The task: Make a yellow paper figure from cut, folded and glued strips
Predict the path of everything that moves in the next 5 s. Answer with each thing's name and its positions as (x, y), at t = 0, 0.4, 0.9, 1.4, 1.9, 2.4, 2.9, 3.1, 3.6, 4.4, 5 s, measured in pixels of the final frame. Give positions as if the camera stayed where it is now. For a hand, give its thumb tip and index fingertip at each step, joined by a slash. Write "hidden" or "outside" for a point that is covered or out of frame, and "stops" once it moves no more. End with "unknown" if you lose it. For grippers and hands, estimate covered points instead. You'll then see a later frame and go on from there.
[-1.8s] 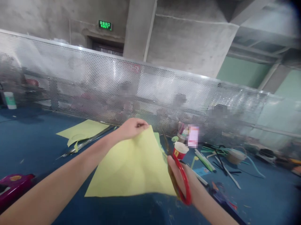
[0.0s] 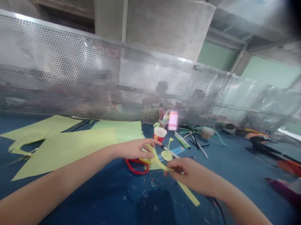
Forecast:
yellow paper strip: (173, 174) (185, 172) (182, 147) (188, 155) (191, 157) (186, 159) (185, 156) (185, 158) (182, 160) (176, 170) (174, 172)
yellow paper stem figure with round base: (168, 149) (168, 149) (169, 149) (160, 149) (163, 149) (163, 149) (163, 150) (163, 151) (163, 152) (154, 150) (155, 149)
blue hot glue gun: (200, 193) (200, 193) (200, 193) (200, 193) (200, 193) (200, 193) (200, 193) (200, 193) (200, 193) (200, 193) (200, 157)
left hand: (156, 158)/(162, 146) (171, 159)/(170, 156) (173, 146)/(171, 145) (166, 142)/(165, 140) (167, 144)/(168, 138) (169, 142)/(169, 143) (169, 142)/(167, 140) (170, 143)/(170, 143) (170, 143)/(170, 145) (169, 147)/(165, 151) (169, 149)/(166, 153)
right hand: (172, 172)/(168, 179) (173, 161)/(168, 157) (184, 146)/(184, 149) (174, 142)/(172, 142) (176, 144)/(175, 145) (177, 144)/(174, 142) (174, 143)/(174, 144) (173, 144)/(173, 145) (174, 145)/(174, 147) (176, 150)/(174, 154) (199, 163)/(201, 163)

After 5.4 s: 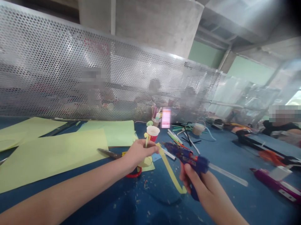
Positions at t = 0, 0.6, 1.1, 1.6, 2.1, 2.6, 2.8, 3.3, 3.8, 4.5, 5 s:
yellow paper strip: (170, 172) (169, 171) (168, 171) (169, 173) (177, 152) (174, 149) (175, 153) (174, 157) (174, 157) (171, 156) (170, 153)
yellow paper stem figure with round base: (146, 149) (146, 149) (145, 148) (147, 149) (146, 147) (152, 146) stops
blue hot glue gun: (189, 159) (186, 159) (192, 157) (191, 169) stops
left hand: (159, 148)/(159, 152) (158, 147)/(159, 150) (158, 147)/(157, 150) (160, 150)/(160, 153) (150, 142)/(152, 143) (154, 139)/(154, 143) (158, 140)/(157, 141) (157, 140)/(155, 137) (158, 141)/(160, 138) (158, 140)/(159, 138) (157, 137)/(156, 135)
right hand: (183, 165)/(181, 181) (181, 165)/(181, 184) (187, 163)/(187, 172) (180, 157)/(178, 156) (167, 135)/(166, 134) (166, 139)/(164, 139) (165, 139)/(163, 140) (161, 140)/(160, 140) stops

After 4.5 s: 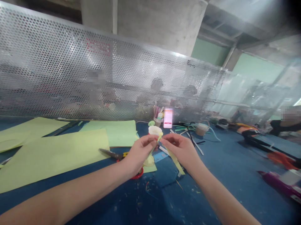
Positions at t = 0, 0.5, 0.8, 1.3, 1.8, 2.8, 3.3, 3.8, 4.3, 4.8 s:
yellow paper strip: (174, 157) (173, 154) (167, 148) (163, 145) (163, 145) (171, 148) (168, 142) (168, 144) (170, 155) (167, 151)
yellow paper stem figure with round base: (153, 148) (152, 148) (151, 149) (151, 149) (154, 151) (160, 145) (156, 143) (159, 146) (158, 147) (156, 146)
left hand: (159, 141)/(161, 139) (159, 138)/(158, 136) (159, 139)/(158, 133) (160, 138)/(161, 134) (162, 141)/(163, 138) (161, 144)/(159, 143) stops
right hand: (162, 141)/(161, 142) (163, 142)/(161, 140) (162, 144)/(159, 142) (162, 146)/(160, 142) (163, 146)/(162, 145) (161, 146)/(161, 148) (167, 142)/(171, 137) (164, 143)/(164, 142) (162, 144)/(161, 141) (163, 144)/(162, 144)

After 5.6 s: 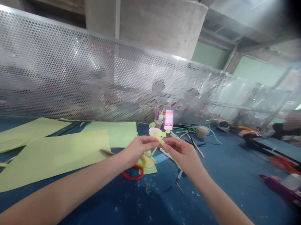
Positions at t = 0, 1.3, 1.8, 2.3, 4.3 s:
blue hot glue gun: hidden (198, 161) (193, 162) (189, 161) (209, 162)
right hand: (164, 145)/(162, 141) (196, 165)/(198, 162) (184, 171)/(182, 176) (182, 169)/(182, 177) (197, 167)/(200, 173)

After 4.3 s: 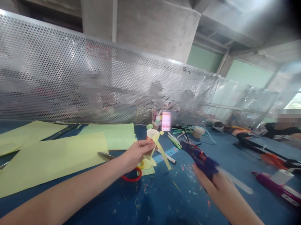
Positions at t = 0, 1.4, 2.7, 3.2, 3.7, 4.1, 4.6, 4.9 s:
yellow paper strip: (164, 154) (164, 162) (164, 162) (162, 154) (158, 150) stops
yellow paper stem figure with round base: (154, 149) (154, 154) (156, 156) (151, 150) (150, 149) (151, 151) stops
blue hot glue gun: (201, 160) (199, 179) stops
left hand: (157, 144)/(157, 146) (156, 151)/(156, 150) (157, 155)/(158, 154) (153, 145)/(153, 144) (152, 144)/(151, 145) (155, 145)/(153, 144) (154, 145)/(153, 140) (156, 147)/(154, 140)
right hand: (192, 166)/(195, 172) (157, 151)/(158, 153) (158, 153)/(159, 154) (161, 149)/(159, 150) (159, 156)/(156, 150) (162, 154)/(159, 151) (162, 155)/(160, 152) (160, 154)/(162, 150)

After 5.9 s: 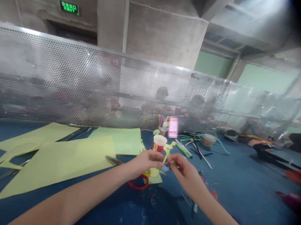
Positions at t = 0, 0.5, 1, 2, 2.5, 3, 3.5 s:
yellow paper strip: (168, 154) (172, 157) (174, 170) (173, 169) (170, 160) (173, 169) (175, 172)
left hand: (166, 167)/(167, 161) (166, 163)/(165, 155) (166, 163)/(165, 152) (169, 168)/(165, 163) (169, 170)/(166, 164) (168, 168)/(166, 163) (169, 166)/(169, 166)

